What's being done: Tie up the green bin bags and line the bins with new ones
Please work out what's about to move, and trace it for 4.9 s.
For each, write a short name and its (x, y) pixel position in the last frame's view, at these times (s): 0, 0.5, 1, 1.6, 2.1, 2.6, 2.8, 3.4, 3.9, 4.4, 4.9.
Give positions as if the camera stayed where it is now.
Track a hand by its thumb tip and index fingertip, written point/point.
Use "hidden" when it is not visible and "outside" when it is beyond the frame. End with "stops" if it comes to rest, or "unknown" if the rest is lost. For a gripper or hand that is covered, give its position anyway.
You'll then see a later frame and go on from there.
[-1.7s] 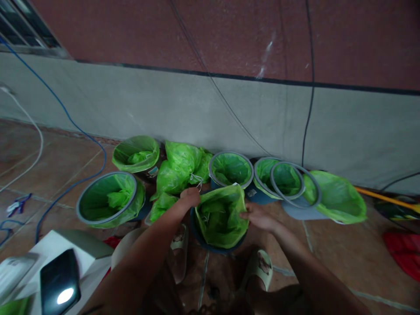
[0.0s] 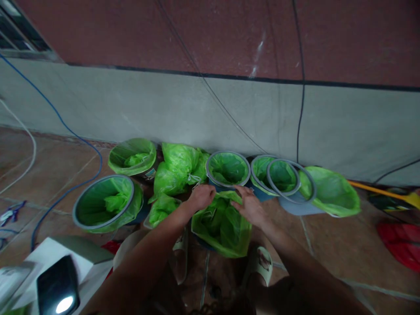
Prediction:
green drawstring bag with rubbish: (222, 224) (225, 225) (226, 220) (221, 225) (218, 231) (218, 222) (219, 213) (224, 216) (220, 217) (224, 219) (224, 225)
left hand: (213, 193)/(214, 196) (210, 206)/(209, 202) (201, 184)/(202, 186) (207, 197)/(205, 196) (200, 218)/(195, 213) (193, 208)/(191, 212) (194, 200)/(194, 202) (225, 173)/(226, 168) (231, 173)/(236, 171) (234, 193)/(237, 201) (241, 210)/(245, 214)

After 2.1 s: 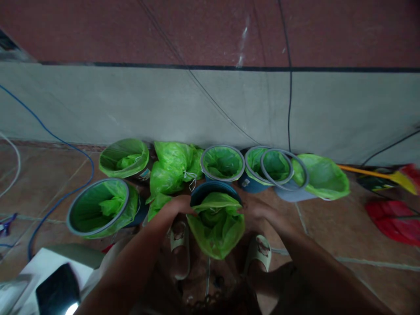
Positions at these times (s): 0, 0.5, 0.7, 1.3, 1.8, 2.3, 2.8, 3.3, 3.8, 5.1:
green drawstring bag with rubbish: (217, 225) (216, 216) (215, 208) (219, 210) (216, 211) (221, 213) (220, 218) (219, 216) stops
left hand: (197, 214)/(192, 209) (189, 205)/(188, 209) (190, 197)/(190, 199) (217, 167)/(218, 162) (224, 167)/(228, 164) (229, 187)/(232, 194) (237, 202)/(241, 206) (236, 192)/(236, 203) (229, 196)/(233, 198) (227, 186)/(231, 182)

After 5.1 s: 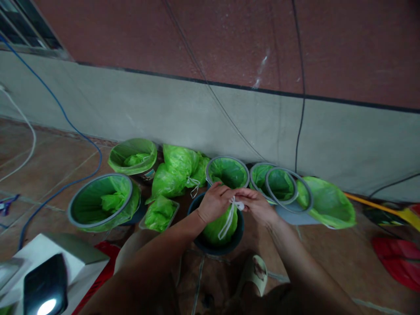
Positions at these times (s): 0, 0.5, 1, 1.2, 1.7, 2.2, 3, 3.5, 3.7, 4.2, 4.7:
left hand: (232, 198)/(236, 195) (232, 198)/(234, 199) (232, 197)/(233, 200) (229, 195)/(230, 197) (221, 198)/(216, 202) (235, 196)/(232, 197) (235, 193)/(237, 198) (229, 190)/(227, 196) (226, 191)/(225, 197) (226, 201)/(228, 197) (230, 203)/(230, 203)
right hand: (235, 198)/(232, 195) (235, 194)/(231, 197) (243, 190)/(239, 194) (251, 188)/(251, 193) unknown

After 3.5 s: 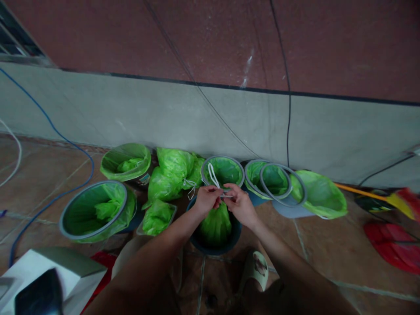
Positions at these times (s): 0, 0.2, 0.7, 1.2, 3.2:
green drawstring bag with rubbish: (215, 225) (215, 226) (215, 226) (215, 227) (204, 232)
left hand: (223, 189)/(222, 196) (221, 191)/(221, 196) (222, 201)/(224, 197) (225, 202)/(226, 202) (216, 188)/(215, 189)
right hand: (223, 199)/(222, 188) (225, 199)/(219, 195) (226, 203)/(225, 200) (226, 201)/(224, 199) unknown

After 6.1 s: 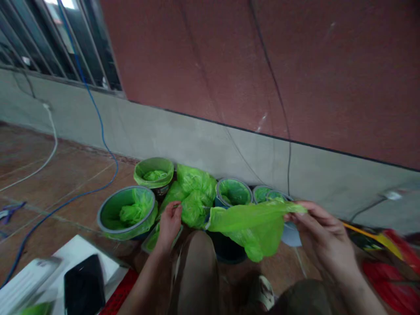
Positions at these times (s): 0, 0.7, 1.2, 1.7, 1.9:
empty green bin bag: (253, 225) outside (324, 252) (302, 237) (295, 232)
left hand: (186, 206)/(186, 205) (341, 268)/(325, 269) (289, 228)/(282, 231) (225, 197)/(218, 190) (232, 218)/(223, 208)
right hand: (294, 213)/(292, 206) (409, 287)/(379, 265) (386, 305)/(363, 291) outside/(391, 307) (358, 307)/(337, 296)

